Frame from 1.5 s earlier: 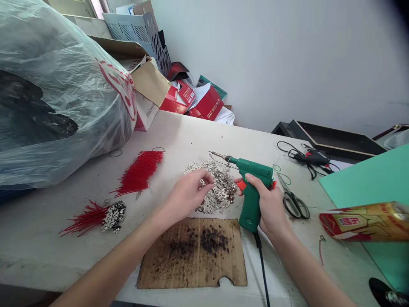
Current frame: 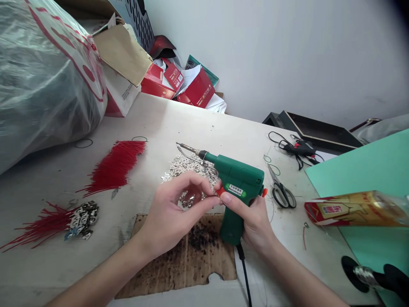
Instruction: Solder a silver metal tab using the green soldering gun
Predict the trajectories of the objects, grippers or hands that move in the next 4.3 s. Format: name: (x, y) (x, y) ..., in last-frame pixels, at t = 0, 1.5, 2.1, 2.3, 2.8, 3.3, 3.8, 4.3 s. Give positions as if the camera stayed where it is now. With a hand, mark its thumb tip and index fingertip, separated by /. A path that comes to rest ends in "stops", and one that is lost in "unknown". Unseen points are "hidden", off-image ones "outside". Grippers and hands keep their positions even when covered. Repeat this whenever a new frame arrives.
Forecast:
left hand: (217, 197)/(210, 195) (220, 198)/(221, 196) (220, 198)/(221, 196) (222, 198)/(221, 197) (221, 196)/(221, 193) stops
right hand: (221, 194)/(220, 183) (217, 199)/(219, 184) (218, 200)/(221, 183) (218, 201)/(221, 184) (220, 201)/(225, 186) (222, 198)/(227, 185) (222, 199)/(228, 187) (223, 197)/(229, 189)

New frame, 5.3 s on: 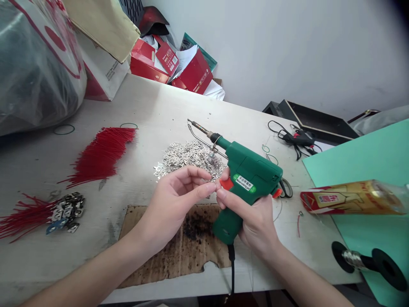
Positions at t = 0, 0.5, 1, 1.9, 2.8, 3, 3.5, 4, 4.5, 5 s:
small silver metal tab: (216, 183) (217, 184) (217, 184) (216, 184) (216, 187) (217, 187) (217, 187) (218, 188) (217, 186) (219, 191)
left hand: (217, 188)/(212, 182) (221, 194)/(217, 186) (220, 193)/(217, 185) (219, 188)/(212, 182) (222, 193)/(213, 182) (223, 189)/(215, 183) (223, 189)/(217, 183) (222, 188)/(218, 184) (221, 186)/(216, 182) (222, 189)/(219, 188)
right hand: (219, 188)/(224, 178) (219, 188)/(222, 181) (220, 188)/(222, 181) (216, 189)/(221, 178) (217, 190)/(221, 174) (218, 190)/(220, 177) (218, 190)/(221, 187) (220, 189)/(222, 184) (218, 189)/(220, 186) (220, 189)/(223, 181)

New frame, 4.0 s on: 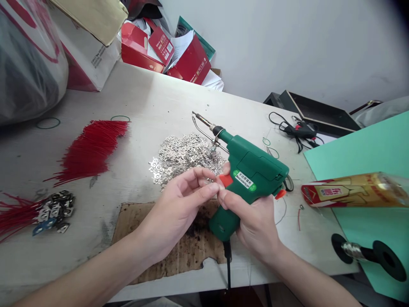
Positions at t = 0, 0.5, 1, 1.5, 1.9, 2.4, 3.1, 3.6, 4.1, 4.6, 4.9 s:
green soldering gun: (249, 173) (250, 173) (249, 173) (254, 174) (259, 178) (264, 179) (265, 181) (273, 159) (265, 158) (258, 161) (257, 161)
small silver metal tab: (217, 184) (215, 181) (218, 187) (220, 190) (223, 192) (224, 193) (218, 195) hidden hidden hidden hidden
left hand: (221, 184)/(217, 179) (219, 182)/(214, 178) (221, 185)/(217, 183) (224, 186)/(219, 185) (224, 186)/(220, 186) (225, 187)/(222, 186) (222, 184)/(205, 186) (207, 187)/(197, 169) (181, 238)/(191, 235) (177, 238)/(188, 237) (175, 242)/(188, 243)
right hand: (219, 185)/(221, 179) (216, 185)/(219, 181) (218, 185)/(222, 176) (220, 189)/(226, 195) (222, 189)/(227, 176) (222, 192)/(234, 175) (220, 189)/(233, 178) (233, 169)/(248, 161) (240, 160)/(246, 157) (235, 163)/(241, 158) (235, 164)/(240, 159)

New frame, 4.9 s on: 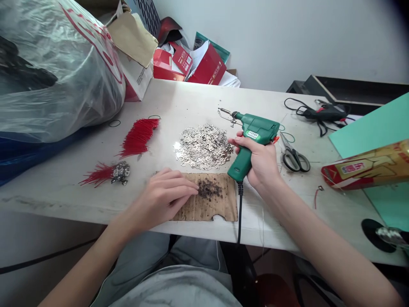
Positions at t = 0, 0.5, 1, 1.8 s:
left hand: (190, 195)/(200, 199) (183, 197)/(198, 198) (185, 202)/(202, 199) (186, 203)/(204, 198)

